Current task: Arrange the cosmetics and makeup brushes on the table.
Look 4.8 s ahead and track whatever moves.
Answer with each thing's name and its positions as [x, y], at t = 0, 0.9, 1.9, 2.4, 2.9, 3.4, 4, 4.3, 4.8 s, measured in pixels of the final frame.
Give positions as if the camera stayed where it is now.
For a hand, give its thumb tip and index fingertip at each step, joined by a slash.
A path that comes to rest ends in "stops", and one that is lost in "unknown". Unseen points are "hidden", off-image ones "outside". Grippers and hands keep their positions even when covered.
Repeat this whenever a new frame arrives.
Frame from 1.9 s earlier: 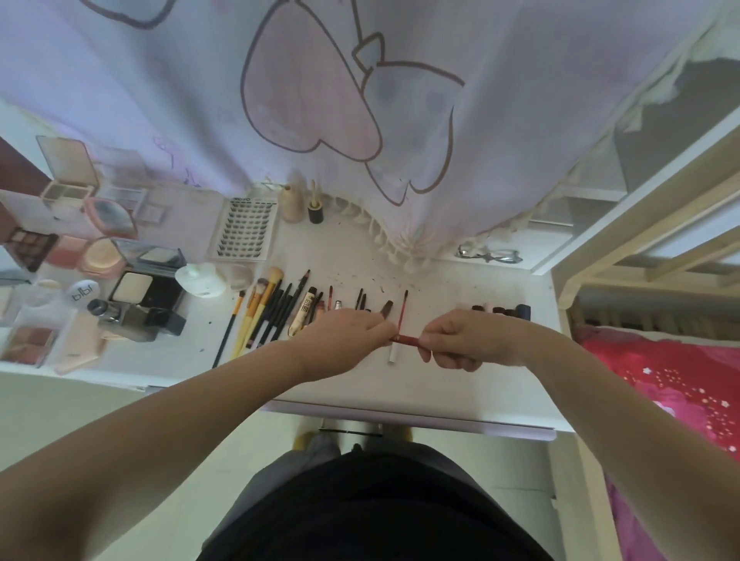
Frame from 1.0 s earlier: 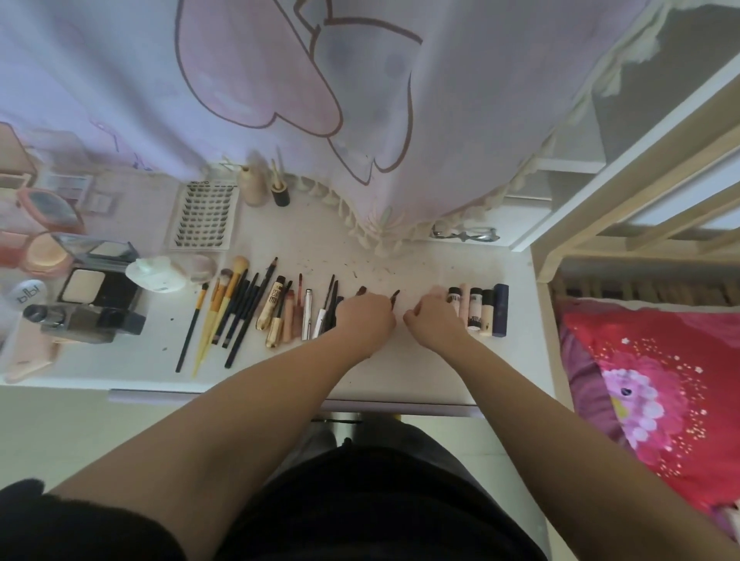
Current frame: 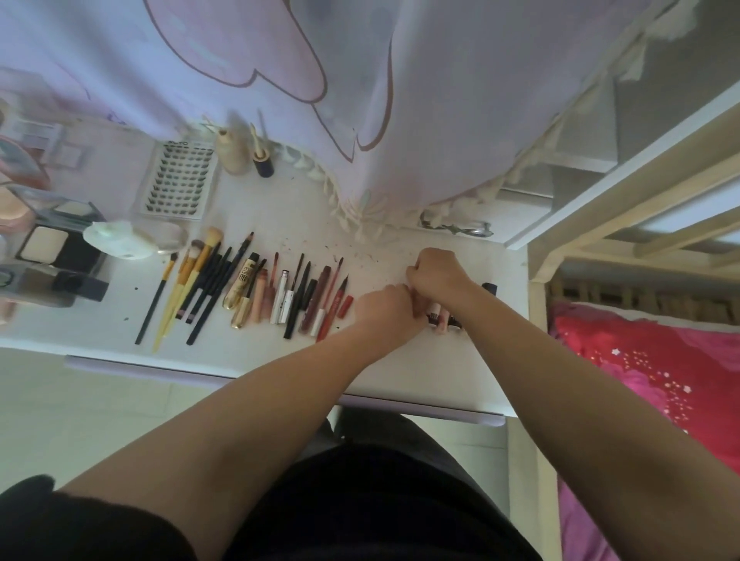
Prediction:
frosted pink lip gloss tube: [417, 297] [351, 289] [369, 285] [378, 289] [380, 289] [375, 318] [362, 268] stops
pink lip gloss applicator cap: hidden [360, 290] [381, 288] [391, 292] [397, 289] [399, 323] [408, 273] [397, 265] [394, 265]
left hand: [420, 298]/[403, 301] [346, 281]/[342, 302] [362, 266]/[362, 299] [373, 270]/[369, 305] [376, 269]/[371, 306] [373, 306]/[360, 335] [375, 276]/[374, 265] [371, 262]/[363, 254] [397, 305]/[394, 297]
right hand: [415, 269]/[419, 286] [359, 273]/[353, 285] [376, 269]/[372, 278] [388, 276]/[381, 295] [394, 268]/[383, 292] [395, 314]/[395, 326] [399, 272]/[405, 270] [391, 267]/[397, 261] [445, 269]/[430, 267]

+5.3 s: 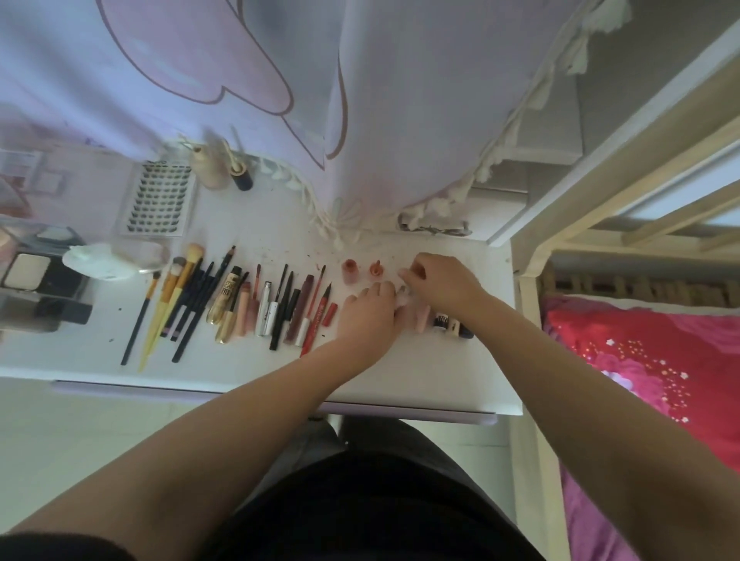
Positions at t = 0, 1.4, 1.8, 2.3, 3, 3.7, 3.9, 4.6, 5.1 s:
pale pink lip tint tube with black label: [405, 296] [362, 320] [330, 307] [344, 295] stops
black lip tint applicator cap with white band: hidden [380, 323] [410, 314] [370, 296] [362, 296] stops
slim pink and silver lipstick: [423, 319] [423, 319] [423, 319] [423, 319] [426, 306] [387, 325] [370, 331] [329, 384] [335, 341]
peach pink lipstick cap: hidden hidden hidden hidden hidden [405, 322] [385, 328] [344, 384] [376, 344]
left hand: [401, 300]/[388, 297] [359, 323]/[360, 323] [338, 320]/[342, 313] [345, 295]/[340, 288] [405, 321]/[401, 309] [374, 330]/[371, 330] [359, 327]/[360, 343] [339, 379]/[317, 399] [334, 359]/[340, 358]
right hand: [400, 268]/[413, 282] [374, 305]/[375, 330] [412, 318]/[403, 306] [366, 300]/[372, 292] [435, 270]/[432, 273] [389, 299]/[398, 327] [382, 318]/[379, 325] [329, 366]/[329, 395] [367, 332]/[370, 336]

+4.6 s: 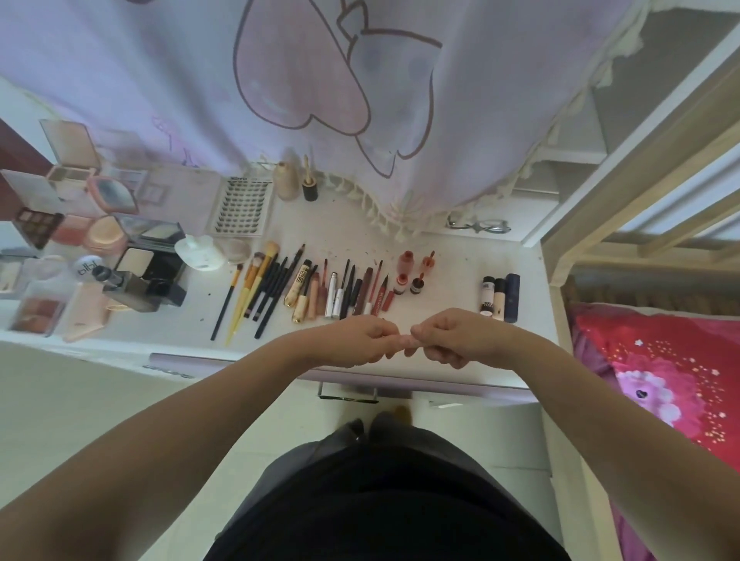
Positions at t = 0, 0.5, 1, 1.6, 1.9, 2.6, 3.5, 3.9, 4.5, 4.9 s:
slim pink and silver lipstick: [406, 341] [401, 315] [398, 304] stops
peach pink lipstick cap: [420, 340] [437, 318] [419, 299] [414, 306] stops
pale pink lip tint tube with black label: [487, 300] [487, 300] [487, 300] [487, 300] [488, 297] [473, 269] [480, 293] [485, 300] [452, 285] [449, 279]
black lip tint applicator cap with white band: [488, 282] [488, 282] [488, 282] [488, 282] [488, 282] [481, 264] [497, 285] [504, 292] [458, 258] [460, 268]
left hand: [416, 334]/[395, 354] [401, 329]/[404, 331] [398, 306]/[393, 299] [394, 314]/[384, 296] [486, 305]/[487, 294] [472, 273]/[462, 267] [486, 291]/[478, 295] [490, 294]/[483, 304] [454, 281]/[443, 276] [451, 279]/[443, 276]
right hand: [405, 326]/[404, 353] [428, 308]/[429, 314] [418, 297]/[416, 295] [441, 311]/[434, 294] [503, 271]/[486, 268] [475, 257]/[490, 279] [491, 275]/[489, 293] [494, 288]/[499, 302] [457, 265]/[450, 259] [457, 273]/[452, 267]

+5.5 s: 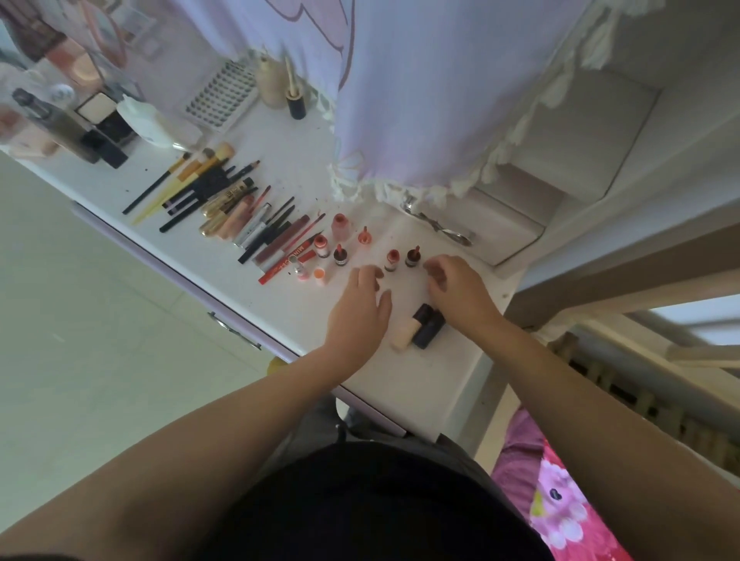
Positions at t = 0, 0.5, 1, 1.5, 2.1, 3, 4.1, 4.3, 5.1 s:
beige lip gloss tube: [406, 333] [402, 322] [388, 308] [377, 313] [372, 305] [359, 314] [370, 279] stops
plain black applicator cap: [422, 313] [416, 314] [406, 307] [399, 314] [395, 304] [425, 304] [394, 284] stops
dark navy lipstick: [429, 330] [429, 330] [429, 330] [429, 330] [429, 330] [429, 330] [438, 324] [426, 330] [341, 312]
dark navy lipstick cap: hidden hidden hidden hidden hidden hidden [453, 317] [440, 328] [396, 308]
left hand: [388, 289]/[382, 274] [403, 315]/[390, 307] [389, 296]/[387, 289] [384, 301]/[383, 298] [374, 296]/[376, 294] [369, 307]/[368, 307] [397, 330]/[393, 317] [412, 334]/[404, 312] [352, 312]/[349, 302]
right hand: [430, 276]/[424, 261] [420, 307]/[410, 292] [406, 284]/[402, 295] [402, 295]/[398, 299] [397, 283]/[391, 291] [425, 297]/[410, 304] [464, 324]/[449, 307] [427, 331]/[427, 322] [388, 308]/[391, 292]

